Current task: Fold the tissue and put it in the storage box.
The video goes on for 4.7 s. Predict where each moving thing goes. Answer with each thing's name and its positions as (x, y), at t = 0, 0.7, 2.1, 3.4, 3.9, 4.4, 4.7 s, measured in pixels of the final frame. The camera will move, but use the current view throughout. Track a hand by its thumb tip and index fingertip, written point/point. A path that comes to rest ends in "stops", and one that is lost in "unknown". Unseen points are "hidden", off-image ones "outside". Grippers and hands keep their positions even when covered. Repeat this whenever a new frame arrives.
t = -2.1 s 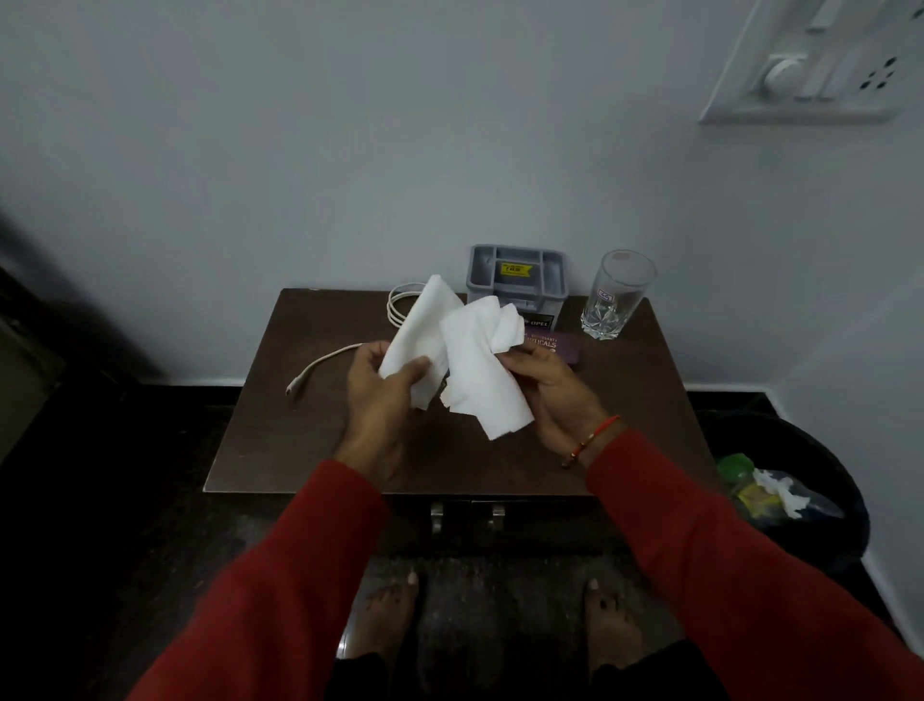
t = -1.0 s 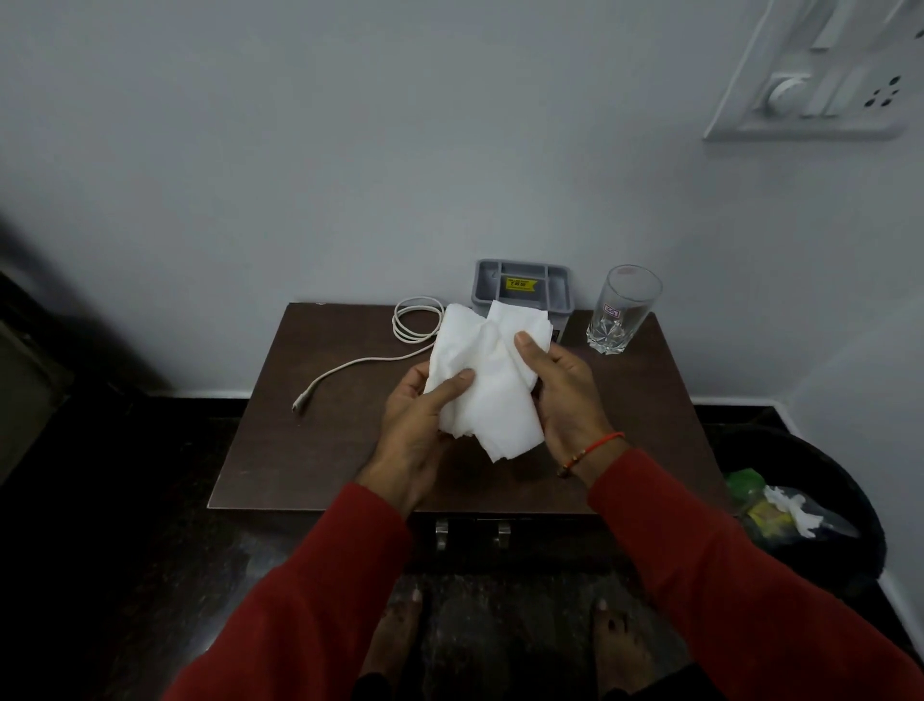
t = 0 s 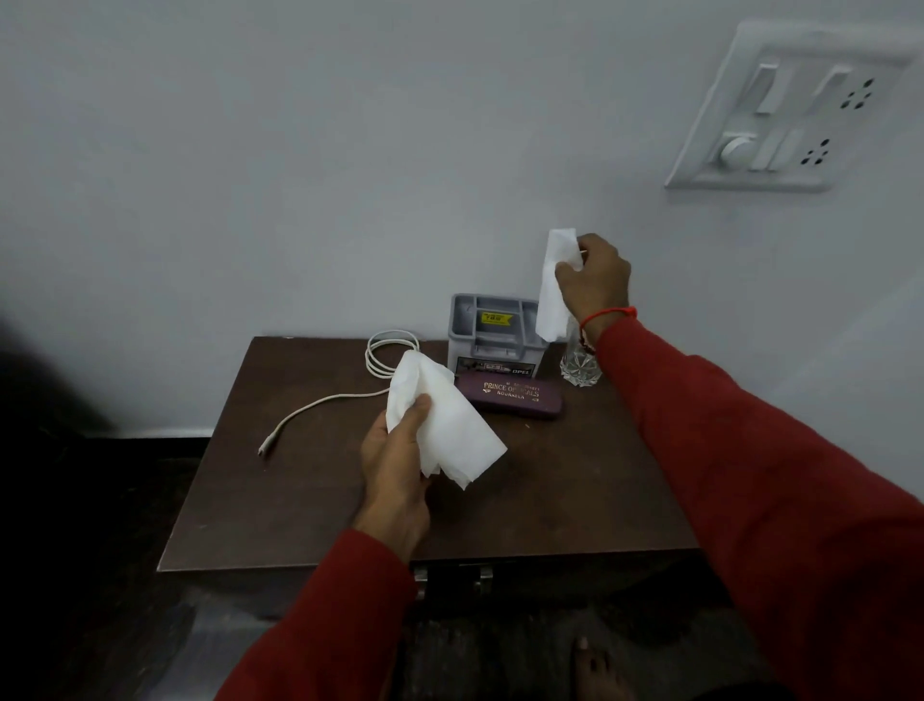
folded white tissue: (557, 285) (545, 295) (524, 321) stops
folded white tissue: (456, 426) (453, 423) (496, 379) hidden hidden (508, 321) (506, 305)
folded white tissue: (409, 384) (403, 382) (418, 406) (429, 414) (436, 417) stops
left hand: (428, 399)/(419, 388) (424, 396)/(412, 388) (421, 379)/(416, 376) (430, 388)/(426, 386) (437, 390)/(432, 387) stops
right hand: (568, 266)/(568, 254) (558, 286)/(564, 284) (496, 353)/(498, 348) unknown

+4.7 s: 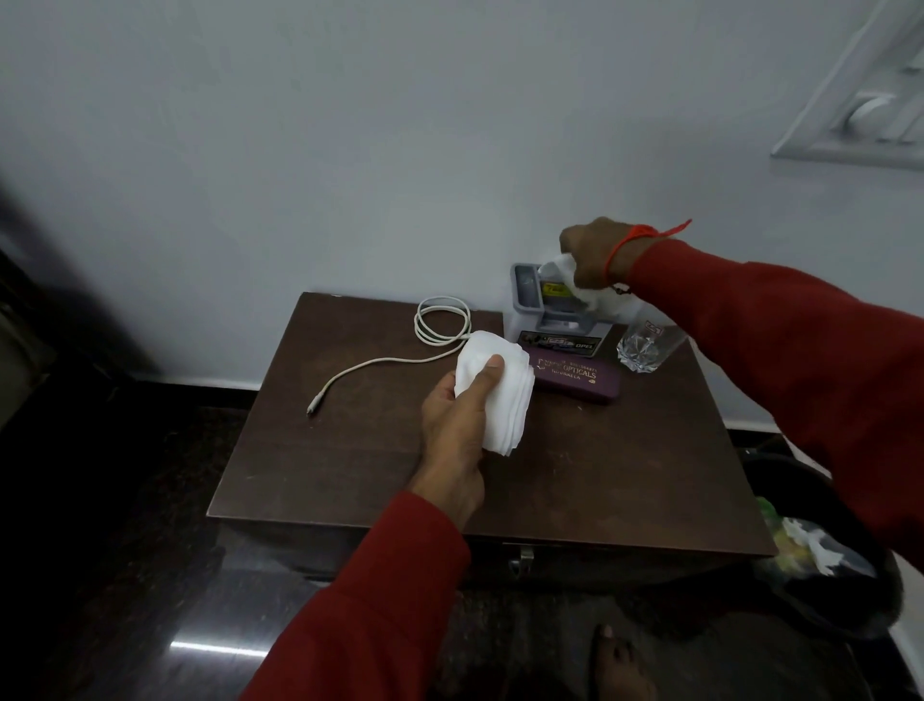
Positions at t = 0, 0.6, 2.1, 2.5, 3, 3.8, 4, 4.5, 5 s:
folded white tissue: (573, 278) (548, 248) (554, 260) (558, 260) (571, 259) stops
folded white tissue: (497, 390) (499, 391) (498, 390) (499, 391) (532, 371) (561, 251) (542, 257) (546, 256) (541, 273)
left hand: (502, 363)/(499, 360) (502, 363)/(495, 361) (505, 364)/(499, 361) (505, 364)/(500, 360) (537, 360)/(531, 358) (507, 372)/(509, 370) stops
right hand: (580, 279)/(575, 258) (564, 239)/(548, 219) (562, 272)/(561, 262) (577, 267)/(570, 249) (531, 362)/(506, 332) (576, 215)/(559, 227) (569, 238)/(552, 248) (583, 225)/(563, 229) (569, 254)/(553, 263)

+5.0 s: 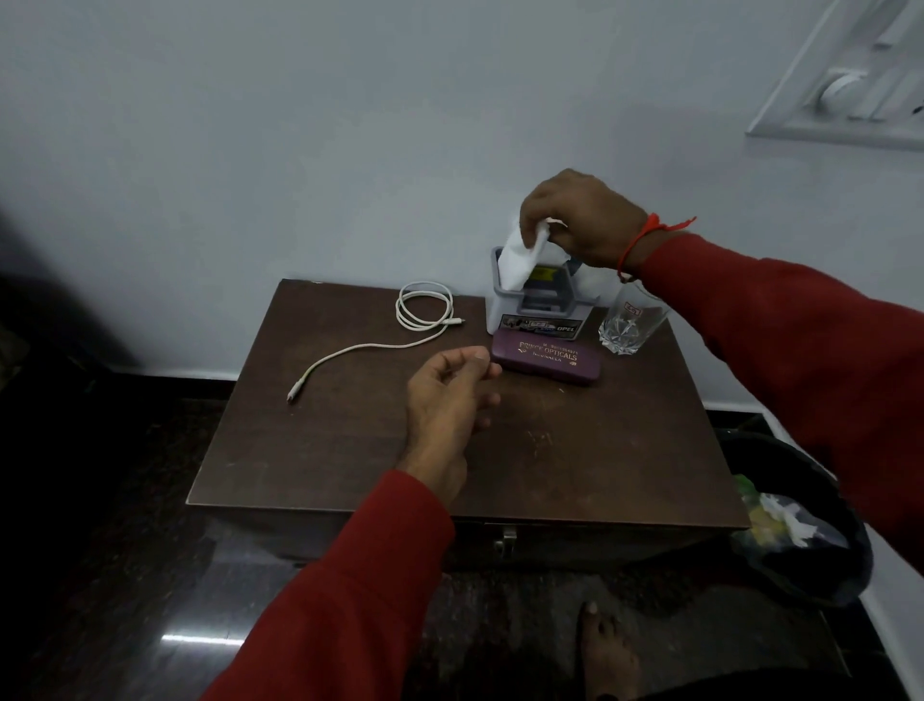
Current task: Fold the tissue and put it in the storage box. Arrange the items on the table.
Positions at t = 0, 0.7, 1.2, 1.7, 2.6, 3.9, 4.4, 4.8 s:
clear drinking glass: (632, 315) (632, 315) (632, 315) (662, 297) (627, 291) stops
left hand: (484, 351)/(487, 348) (483, 350)/(486, 347) (501, 360)/(506, 357) (530, 371)/(531, 368) (512, 327)/(498, 304) (496, 364)/(489, 343) (397, 351)/(399, 342) (369, 336)/(354, 338)
right hand: (547, 235)/(531, 245) (546, 234)/(515, 225) (637, 348)/(695, 313) (621, 312)/(665, 287) (584, 298)/(593, 278) (568, 357)/(568, 341) (572, 334)/(563, 327) (420, 337)/(407, 305)

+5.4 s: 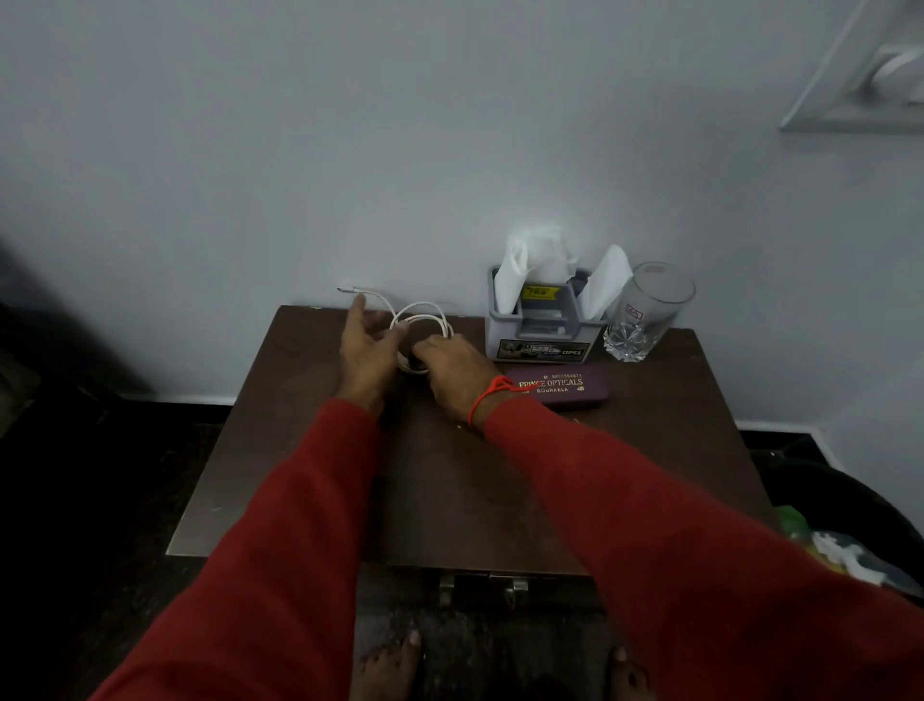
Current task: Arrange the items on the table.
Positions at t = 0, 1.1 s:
white charging cable: (416, 332) (433, 341)
left hand: (407, 332)/(367, 303) (433, 316)/(433, 315)
right hand: (435, 370)/(417, 360) (498, 415)/(471, 393)

